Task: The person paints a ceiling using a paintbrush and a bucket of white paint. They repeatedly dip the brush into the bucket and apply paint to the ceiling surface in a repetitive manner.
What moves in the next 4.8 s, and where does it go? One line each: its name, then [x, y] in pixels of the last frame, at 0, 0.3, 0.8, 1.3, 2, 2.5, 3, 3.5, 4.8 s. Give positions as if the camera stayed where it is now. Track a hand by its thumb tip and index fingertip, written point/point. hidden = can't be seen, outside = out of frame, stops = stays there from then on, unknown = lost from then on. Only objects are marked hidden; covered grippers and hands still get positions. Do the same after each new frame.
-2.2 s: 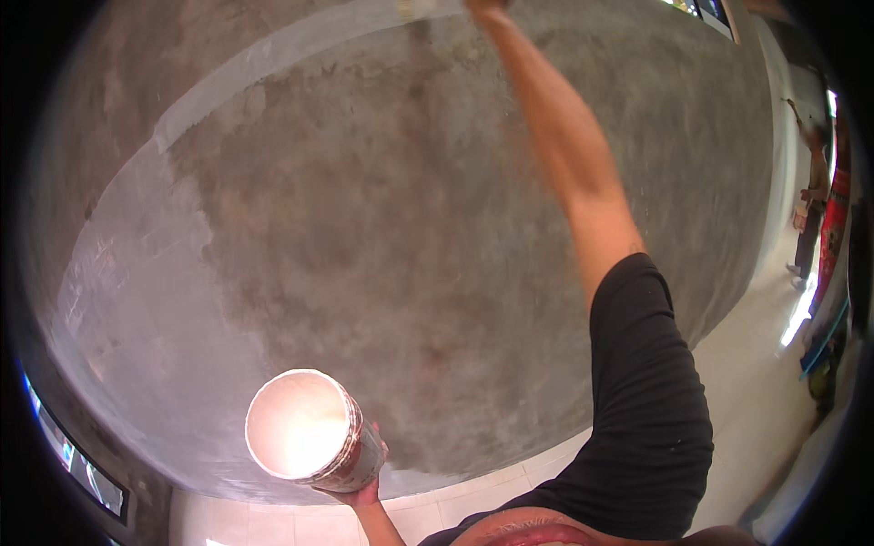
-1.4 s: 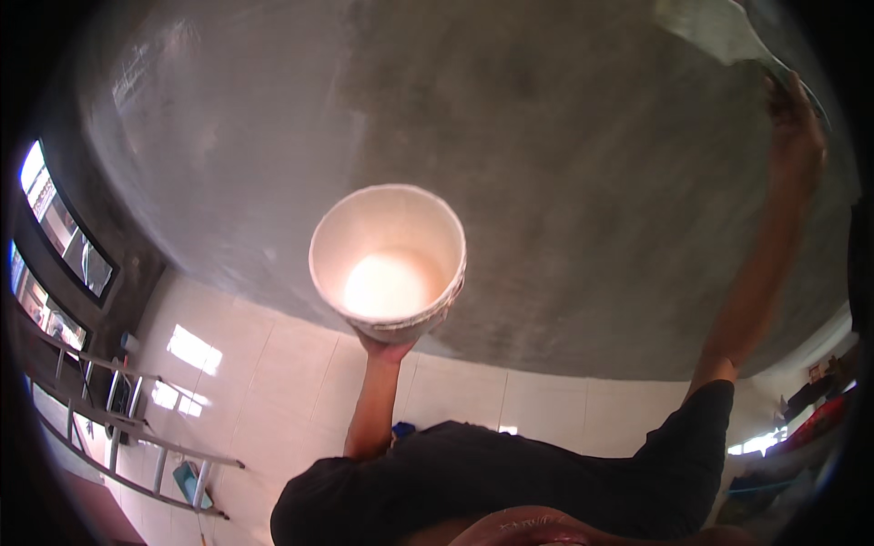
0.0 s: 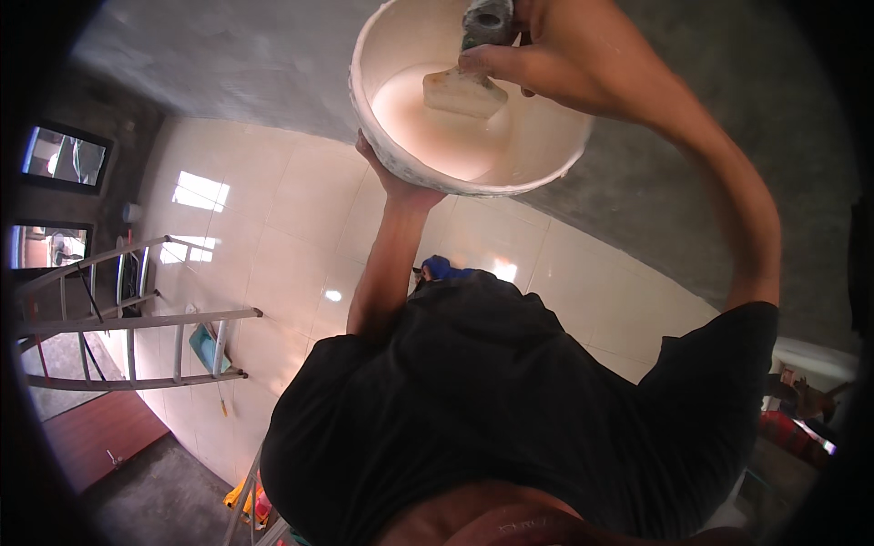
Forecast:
white paint bucket: [470, 93] [457, 79] [452, 67] [432, 61] [424, 66] [448, 62] [439, 63] [429, 65] [388, 59]
wide paintbrush: [475, 63] [488, 5] [517, 34] outside outside [519, 16] outside [473, 40] hidden
left hand: [359, 127]/[418, 92] [353, 120]/[413, 81] [351, 104]/[417, 69] [349, 93]/[417, 56] [336, 98]/[408, 60] [339, 106]/[403, 69] [330, 114]/[398, 70] [325, 118]/[381, 78] [320, 115]/[391, 63]
right hand: [496, 52]/[532, 60] [508, 27]/outside [560, 11]/[558, 17] [526, 15]/outside outside outside/[565, 3] outside [532, 14]/[523, 14] unknown

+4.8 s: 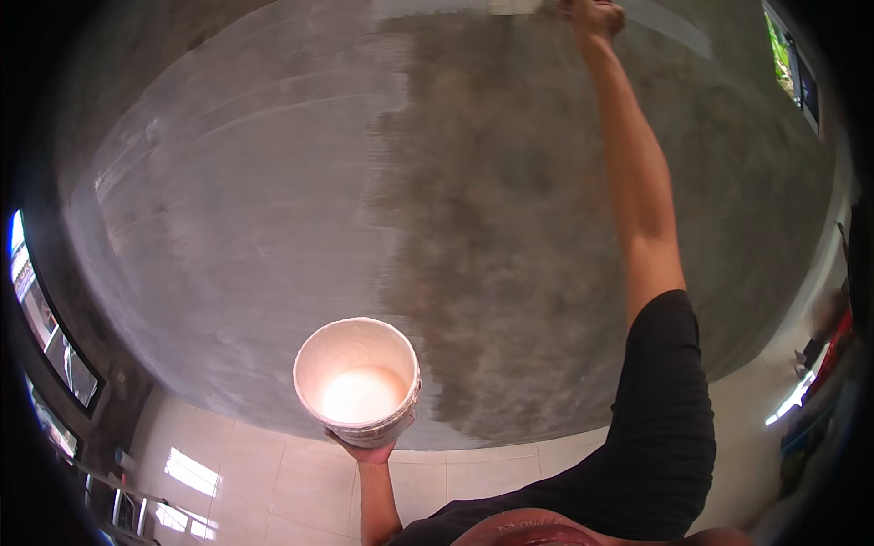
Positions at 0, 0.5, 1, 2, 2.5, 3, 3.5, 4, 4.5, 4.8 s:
white paint bucket: [358, 382] [355, 386] [335, 395] [342, 386] [344, 382] [348, 380] [352, 382] [362, 381] [336, 357] [332, 362]
wide paintbrush: [533, 5] outside [386, 2] outside [636, 47] [652, 38] [667, 31] [640, 70] [306, 309] [297, 341]
left hand: [323, 428]/[361, 383] [317, 423]/[356, 377] [306, 425]/[343, 389] [318, 423]/[352, 382] [321, 417]/[359, 377] [317, 409]/[349, 375] [320, 408]/[359, 371] [331, 402]/[367, 377] [325, 404]/[315, 374] [321, 406]/[313, 379]
right hand: outside outside outside outside [665, 27]/[669, 39] outside [674, 20]/[676, 36] [676, 79]/[671, 75] [323, 276]/[333, 284] [305, 327]/[322, 324]

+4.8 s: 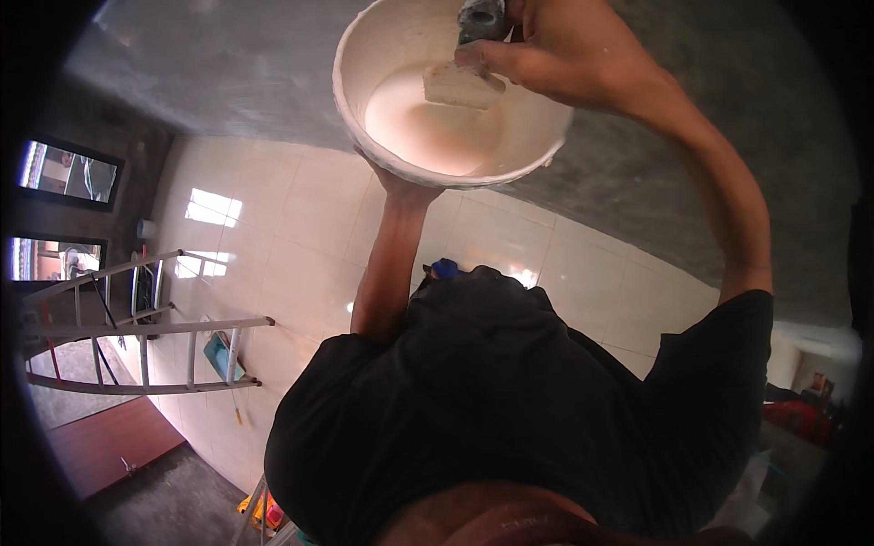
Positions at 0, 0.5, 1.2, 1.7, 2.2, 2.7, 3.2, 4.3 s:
wide paintbrush: [471, 60] [461, 56] [496, 80] [477, 34] [478, 74] [498, 27] [493, 85] [489, 64]
left hand: [429, 145]/[415, 104] [350, 156]/[407, 109] [367, 141]/[419, 101] [359, 141]/[412, 99] [354, 142]/[406, 99] [358, 134]/[414, 97] [359, 141]/[411, 105] [367, 132]/[421, 96]
right hand: [497, 43]/[526, 46] [482, 55]/[518, 52] [531, 49]/[529, 51] [518, 44]/[510, 25] [511, 46]/[508, 50] [526, 51]/[517, 23] [528, 78]/[524, 70] [522, 41]/[514, 42]

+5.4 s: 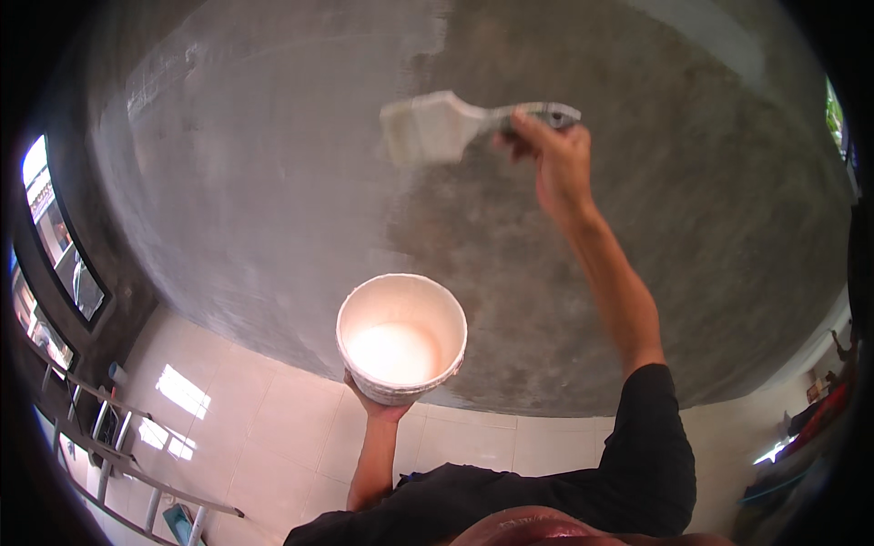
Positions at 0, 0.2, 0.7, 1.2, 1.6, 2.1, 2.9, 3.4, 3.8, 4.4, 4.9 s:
white paint bucket: [402, 340] [394, 341] [376, 336] [387, 335] [352, 336] [353, 335] [360, 333] [361, 335] [362, 333] [363, 331] [389, 328]
wide paintbrush: [478, 123] outside outside outside outside [657, 21] outside [737, 86] [650, 14] [754, 94] [566, 164]
left hand: [343, 361]/[390, 334] [341, 366]/[385, 336] [330, 370]/[379, 331] [336, 362]/[388, 324] [315, 354]/[362, 327] [325, 363]/[371, 330] [327, 365]/[374, 329] [337, 364]/[377, 331] unknown
right hand: [518, 116]/[511, 118] outside/[525, 2] outside outside outside [698, 22]/[700, 37] outside [764, 80]/[765, 92] [648, 9]/[651, 19] [766, 95]/[766, 114] [641, 150]/[611, 137]

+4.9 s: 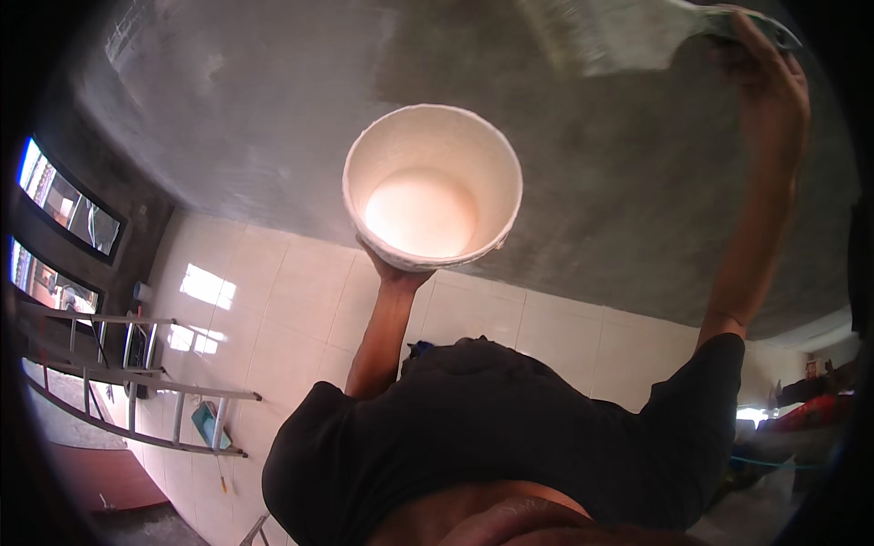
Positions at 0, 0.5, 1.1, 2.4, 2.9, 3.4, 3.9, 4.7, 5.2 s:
white paint bucket: [432, 188] [455, 203] [446, 200] [437, 199] [438, 198] [440, 200] [443, 200] [430, 201] [430, 203]
wide paintbrush: [676, 25] [461, 174] [462, 151] [463, 128] [490, 130] [465, 167] [475, 145] [468, 160] [484, 150]
left hand: [360, 219]/[409, 194] [407, 238]/[398, 196] [398, 243]/[402, 193] [359, 229]/[407, 199] [356, 233]/[405, 199] [361, 232]/[406, 203] [364, 228]/[409, 201] [365, 224]/[408, 195] [369, 222]/[416, 196]
right hand: [762, 45]/[729, 17] [468, 171]/[486, 157] [476, 162]/[478, 148] [486, 146]/[480, 123] [514, 131]/[516, 118] [500, 137]/[494, 142] [497, 159]/[486, 137] [492, 156]/[487, 146] [515, 153]/[510, 137]

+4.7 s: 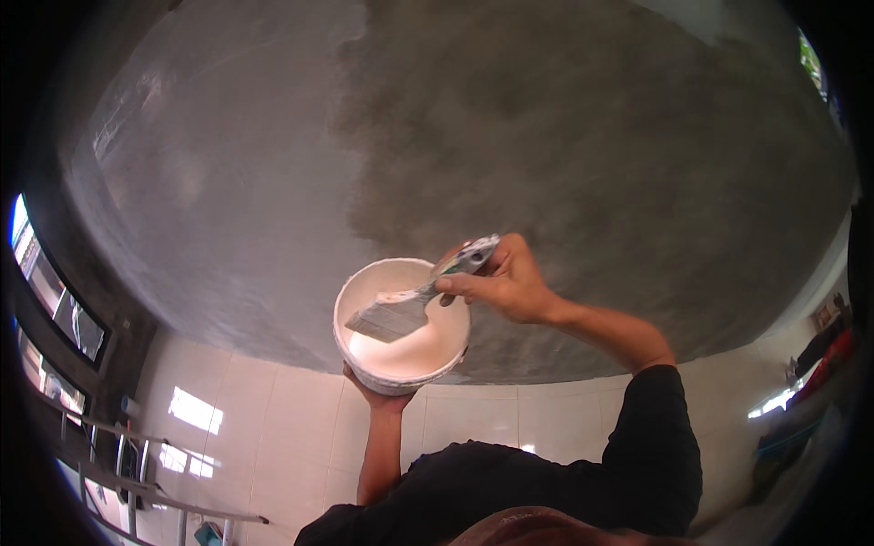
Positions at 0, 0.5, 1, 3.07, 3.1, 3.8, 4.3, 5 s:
white paint bucket: [402, 328] [401, 330] [413, 326] [330, 342] [330, 341] [345, 331] stops
wide paintbrush: [422, 295] [433, 285] [426, 279] outside outside outside [657, 15] outside
left hand: [345, 356]/[380, 325] [349, 354]/[388, 325] [344, 363]/[384, 330] [297, 366]/[334, 336] [298, 366]/[334, 336] [310, 354]/[350, 324] [313, 345]/[353, 313] [317, 344]/[360, 317]
right hand: [441, 289]/[437, 279] [459, 283]/[453, 269] [450, 275]/[446, 267] outside outside outside [676, 12]/[677, 25] outside

